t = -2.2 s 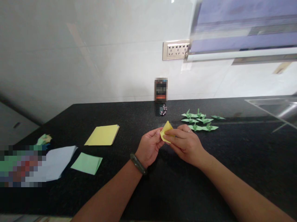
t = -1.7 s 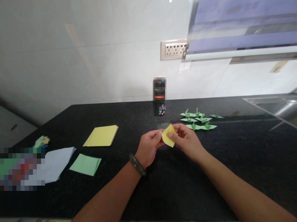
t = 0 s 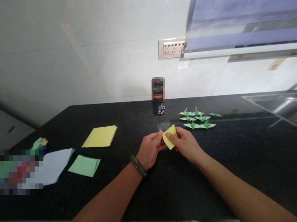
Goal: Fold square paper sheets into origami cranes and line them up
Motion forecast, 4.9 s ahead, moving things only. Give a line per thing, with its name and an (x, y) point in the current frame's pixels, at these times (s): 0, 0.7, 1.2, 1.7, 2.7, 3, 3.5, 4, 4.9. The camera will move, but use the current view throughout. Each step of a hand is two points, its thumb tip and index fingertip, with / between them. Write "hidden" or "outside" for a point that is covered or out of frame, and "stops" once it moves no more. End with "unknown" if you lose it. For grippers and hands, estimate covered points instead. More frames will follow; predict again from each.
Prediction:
yellow folded origami paper: (170, 137) (170, 139) (170, 139) (170, 141) (172, 137) (171, 136) (169, 139) (169, 140) (166, 133)
left hand: (163, 131)/(171, 134) (168, 135)/(171, 134) (167, 135)/(169, 135) (168, 136)/(170, 137) (172, 142)/(171, 139) (168, 142)/(172, 139) (167, 133)/(172, 139) (170, 137)/(172, 145) (167, 136)/(165, 136)
right hand: (166, 134)/(169, 137) (170, 133)/(170, 138) (171, 131)/(170, 139) (169, 132)/(170, 136) (175, 128)/(174, 134) (176, 128)/(175, 134) (174, 129)/(173, 134) (173, 130)/(172, 135) (172, 129)/(174, 132)

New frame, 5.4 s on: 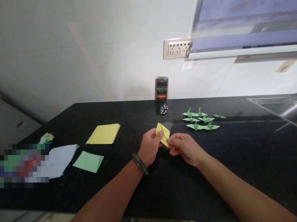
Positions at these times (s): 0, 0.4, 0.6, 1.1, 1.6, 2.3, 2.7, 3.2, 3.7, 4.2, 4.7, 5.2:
yellow folded origami paper: (163, 134) (169, 142) (168, 142) (168, 144) (169, 146) (168, 144) (168, 144) (168, 145) (169, 146) (171, 146) (169, 145) (171, 147)
left hand: (165, 131)/(166, 133) (171, 135)/(173, 140) (170, 133)/(173, 141) (170, 135)/(171, 146) (174, 140)/(172, 148) (173, 141)/(170, 148) (174, 141)/(172, 148) (174, 141)/(174, 149) (176, 142)/(176, 148) (175, 143)/(174, 150) (176, 144)/(173, 147) (177, 146)/(173, 151)
right hand: (165, 141)/(170, 145) (171, 132)/(168, 132) (171, 133)/(168, 134) (169, 133)/(167, 135) (170, 135)/(167, 138) (171, 134)/(170, 139) (171, 133)/(170, 139) (172, 134)/(171, 140) (172, 133)/(173, 139) (178, 127)/(176, 135) (168, 138)/(173, 142) (175, 127)/(178, 140)

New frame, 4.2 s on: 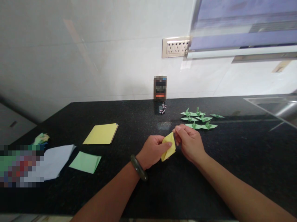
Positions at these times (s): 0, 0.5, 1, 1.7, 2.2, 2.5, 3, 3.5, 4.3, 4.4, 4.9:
yellow folded origami paper: (169, 146) (168, 144) (169, 147) (167, 143) (168, 138) (169, 137) (170, 138) (168, 138) (171, 142) (171, 142) (169, 139)
left hand: (173, 143)/(172, 150) (175, 143)/(172, 147) (175, 146)/(172, 151) (173, 143)/(171, 147) (164, 130)/(172, 135) (164, 130)/(171, 134) (168, 133)/(172, 131) (168, 134)/(171, 134) (168, 134)/(172, 137) (169, 135)/(172, 137) (168, 134)/(169, 135)
right hand: (176, 127)/(174, 135) (167, 138)/(171, 141) (174, 127)/(176, 139) (173, 127)/(170, 137) (168, 134)/(168, 133) (170, 131)/(171, 134) (169, 133)/(172, 136) stops

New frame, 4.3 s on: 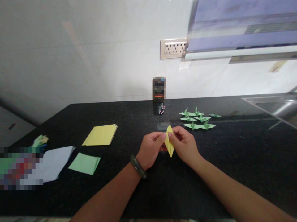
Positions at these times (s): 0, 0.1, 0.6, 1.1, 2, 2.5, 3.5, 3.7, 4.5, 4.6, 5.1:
yellow folded origami paper: (169, 142) (169, 142) (167, 139) (165, 138) (167, 142) (169, 147) (168, 146) (168, 146) (167, 147) stops
left hand: (167, 135)/(170, 137) (168, 135)/(170, 137) (167, 135)/(168, 136) (166, 133)/(166, 134) (169, 136)/(168, 138) (172, 140)/(170, 142) (166, 133)/(170, 137) (166, 135)/(169, 138) (166, 135)/(166, 141) stops
right hand: (167, 134)/(169, 136) (167, 134)/(169, 136) (167, 133)/(169, 137) (169, 133)/(168, 135) (167, 135)/(167, 136) (168, 133)/(170, 138) (168, 134)/(164, 136) (167, 134)/(163, 137) (167, 135)/(163, 135) (167, 135)/(163, 136) (168, 133)/(166, 137)

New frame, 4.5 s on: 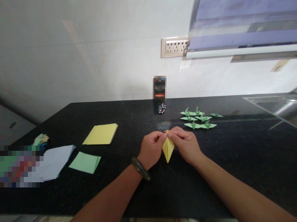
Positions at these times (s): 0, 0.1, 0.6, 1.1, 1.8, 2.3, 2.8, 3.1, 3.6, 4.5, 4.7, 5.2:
yellow folded origami paper: (168, 147) (169, 147) (169, 148) (169, 149) (169, 151) (168, 152) (169, 150) (169, 150) (169, 149) (169, 152) (169, 153) (169, 150)
left hand: (167, 135)/(167, 141) (167, 135)/(168, 141) (168, 135)/(167, 142) (168, 136)/(168, 143) (167, 136)/(169, 140) (168, 137)/(170, 142) (168, 136)/(168, 140) (168, 137)/(169, 139) (169, 137)/(171, 138) (170, 139)/(172, 143) (171, 141)/(172, 144) (170, 137)/(171, 140)
right hand: (168, 134)/(163, 135) (168, 134)/(164, 135) (169, 133)/(167, 137) (169, 133)/(167, 136) (168, 134)/(166, 136) (167, 136)/(168, 138) (168, 135)/(167, 136) (168, 134)/(167, 135) (167, 135)/(166, 135) (167, 136)/(169, 139) (171, 129)/(170, 136) (172, 125)/(170, 135)

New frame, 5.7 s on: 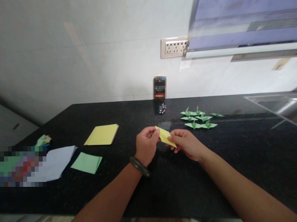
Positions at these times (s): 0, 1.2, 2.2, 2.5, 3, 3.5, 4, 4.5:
yellow folded origami paper: (165, 136) (166, 131) (166, 131) (166, 132) (168, 128) stops
left hand: (160, 129)/(160, 130) (160, 128)/(159, 124) (167, 133)/(166, 126) (167, 133)/(167, 127) (171, 137)/(168, 132) (167, 135)/(170, 133) (166, 138)/(170, 131) (169, 136)/(169, 131)
right hand: (166, 138)/(171, 142) (166, 136)/(168, 137) (167, 136)/(167, 138) (166, 136)/(167, 140) (169, 131)/(169, 135) (168, 133)/(167, 136) (167, 136)/(168, 140) (166, 137)/(165, 138)

